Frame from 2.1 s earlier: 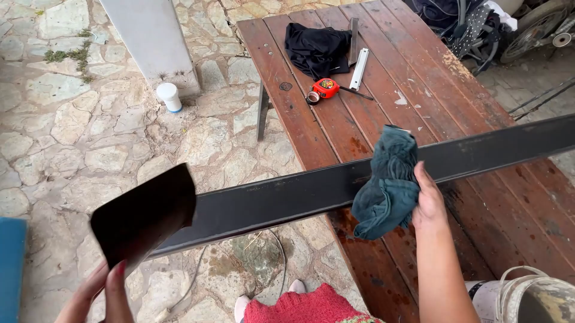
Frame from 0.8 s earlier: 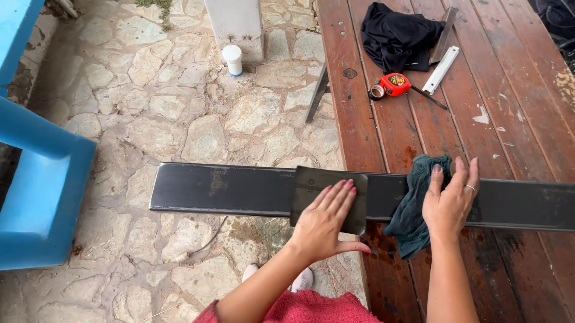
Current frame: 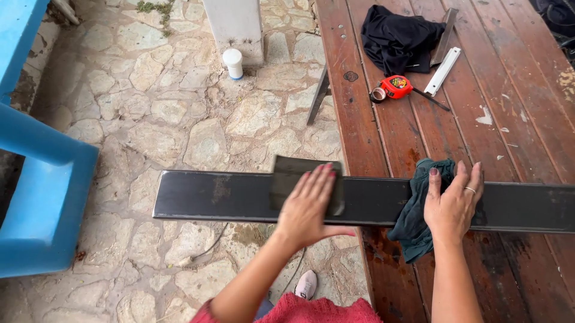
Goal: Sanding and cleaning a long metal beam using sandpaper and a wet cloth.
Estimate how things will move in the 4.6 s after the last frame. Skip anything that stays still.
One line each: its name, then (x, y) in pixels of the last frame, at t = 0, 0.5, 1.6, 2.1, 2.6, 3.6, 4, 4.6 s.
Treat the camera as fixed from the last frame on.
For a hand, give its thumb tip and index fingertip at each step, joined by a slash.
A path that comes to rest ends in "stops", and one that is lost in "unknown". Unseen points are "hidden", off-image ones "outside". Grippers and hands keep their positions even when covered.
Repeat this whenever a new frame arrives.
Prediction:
dark sandpaper sheet: (307, 186) (248, 189) (186, 192) (235, 181) (237, 187) (262, 221) (200, 214) (226, 196)
left hand: (354, 235)/(333, 173) (315, 210)/(263, 166) (256, 197)/(199, 166) (294, 196)/(249, 150) (288, 215)/(257, 164) (147, 237)/(118, 215) (177, 236)/(155, 163) (174, 232)/(163, 156)
right hand: (435, 171)/(461, 163) (436, 169)/(462, 163) (441, 167)/(467, 164) (439, 167)/(465, 164) (444, 167)/(466, 164) (222, 254)/(235, 195) (148, 242)/(192, 184) (186, 202)/(233, 166)

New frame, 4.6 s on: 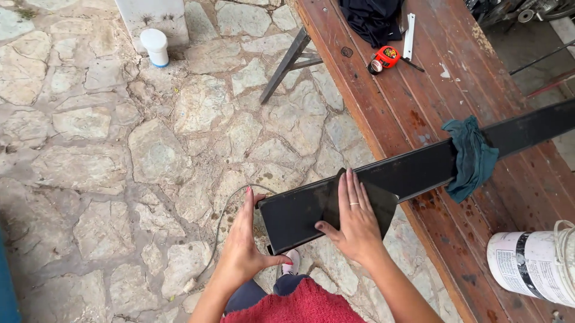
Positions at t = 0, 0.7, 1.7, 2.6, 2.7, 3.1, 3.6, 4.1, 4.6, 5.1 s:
dark sandpaper sheet: (359, 206) (337, 227) (349, 230) (340, 211) (358, 219) (363, 216) (413, 193) (410, 198) (413, 195) (392, 196)
left hand: (290, 262)/(245, 190) (290, 263)/(246, 191) (287, 264)/(247, 192) (284, 262)/(242, 188) (286, 264)/(244, 190) (282, 262)/(241, 187) (284, 266)/(239, 187) (266, 226)/(245, 189) (263, 224)/(246, 187) (292, 260)/(245, 184)
right hand: (315, 227)/(343, 175) (290, 265)/(311, 197) (305, 272)/(324, 208) (288, 231)/(315, 173) (307, 231)/(338, 183) (309, 218)/(347, 176) (373, 172)/(409, 156) (366, 190)/(398, 162) (366, 183)/(400, 158) (339, 189)/(375, 155)

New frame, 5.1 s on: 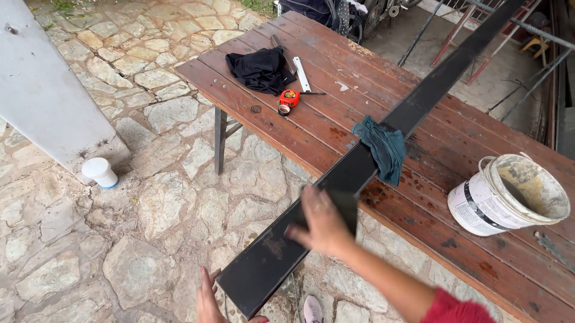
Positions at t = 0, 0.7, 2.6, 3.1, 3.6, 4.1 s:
dark sandpaper sheet: (329, 214) (324, 227) hidden hidden (504, 188) (532, 186)
right hand: (284, 231)/(302, 187) (284, 260)/(293, 208) (450, 202)/(447, 199) (425, 211)/(421, 205) (488, 172)/(480, 171) (547, 161)/(532, 171)

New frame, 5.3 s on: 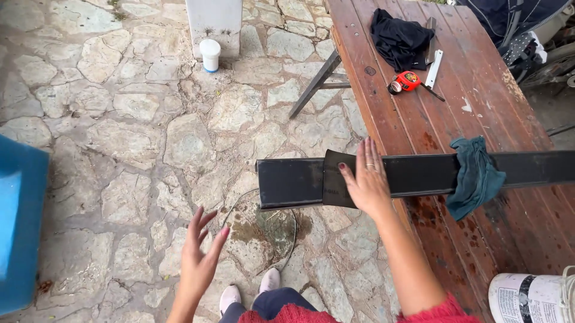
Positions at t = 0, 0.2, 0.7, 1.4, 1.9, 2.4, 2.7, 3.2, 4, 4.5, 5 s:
dark sandpaper sheet: (350, 180) (288, 182) (293, 178) (357, 162) (339, 167) (302, 174) (341, 170) (292, 180) (297, 179) (287, 186) (341, 200)
left hand: (226, 233)/(201, 204) (222, 175)/(236, 183) (243, 163)/(246, 162) (267, 222)/(255, 153) (268, 217)/(261, 156) (266, 223)/(255, 162) (269, 219)/(257, 160) (263, 225)/(256, 161) (266, 225)/(255, 159) (265, 224)/(254, 158) (268, 227)/(258, 162)
right hand: (342, 165)/(362, 141) (260, 168)/(282, 138) (264, 166)/(279, 136) (346, 137)/(378, 132) (318, 139)/(356, 135) (270, 147)/(306, 134) (317, 135)/(354, 132) (256, 152)/(293, 139) (259, 151)/(301, 137) (241, 173)/(282, 140) (311, 168)/(351, 161)

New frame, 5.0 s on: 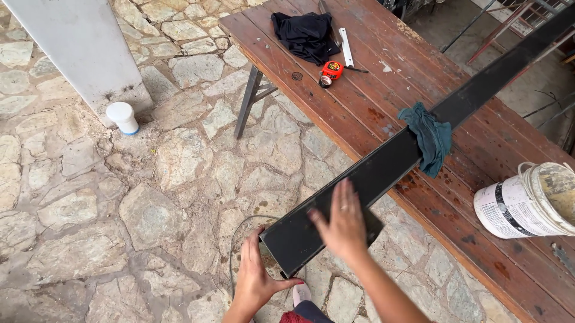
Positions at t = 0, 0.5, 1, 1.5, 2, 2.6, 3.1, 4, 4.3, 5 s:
dark sandpaper sheet: (352, 224) (381, 200) (398, 188) (375, 191) (362, 162) (370, 205) (399, 188) (393, 185) (367, 212) (406, 162)
left hand: (301, 282)/(259, 229) (301, 288)/(257, 227) (271, 243)/(259, 227) (267, 247)/(260, 230) (264, 246)/(260, 229) (265, 244)/(259, 227) (265, 247)/(261, 229) (265, 246)/(259, 229) (263, 245)/(258, 228) (261, 244)/(255, 229)
right hand: (311, 209)/(339, 182) (341, 182)/(366, 161) (361, 168)/(385, 149) (328, 187)/(350, 157) (323, 153)/(341, 128) (317, 222)/(338, 175) (357, 184)/(375, 156) (348, 178)/(365, 152) (317, 225)/(335, 177) (370, 140)/(396, 129)

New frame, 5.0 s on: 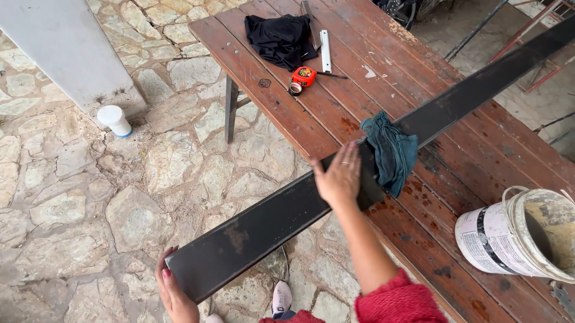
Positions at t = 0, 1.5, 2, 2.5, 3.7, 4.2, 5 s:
dark sandpaper sheet: (353, 182) (255, 273) (298, 226) (331, 197) (295, 215) (308, 234) (222, 289)
left hand: (164, 273)/(172, 252) (171, 276)/(174, 253) (168, 274)/(174, 252) (169, 274)/(175, 252) (166, 278)/(173, 254) (168, 279)/(176, 253) outside/(154, 257)
right hand: (310, 157)/(347, 143) (210, 310)/(214, 247) (248, 221)/(270, 184) (289, 176)/(322, 155) (245, 216)/(267, 178) (260, 238)/(281, 194) (216, 321)/(226, 251)

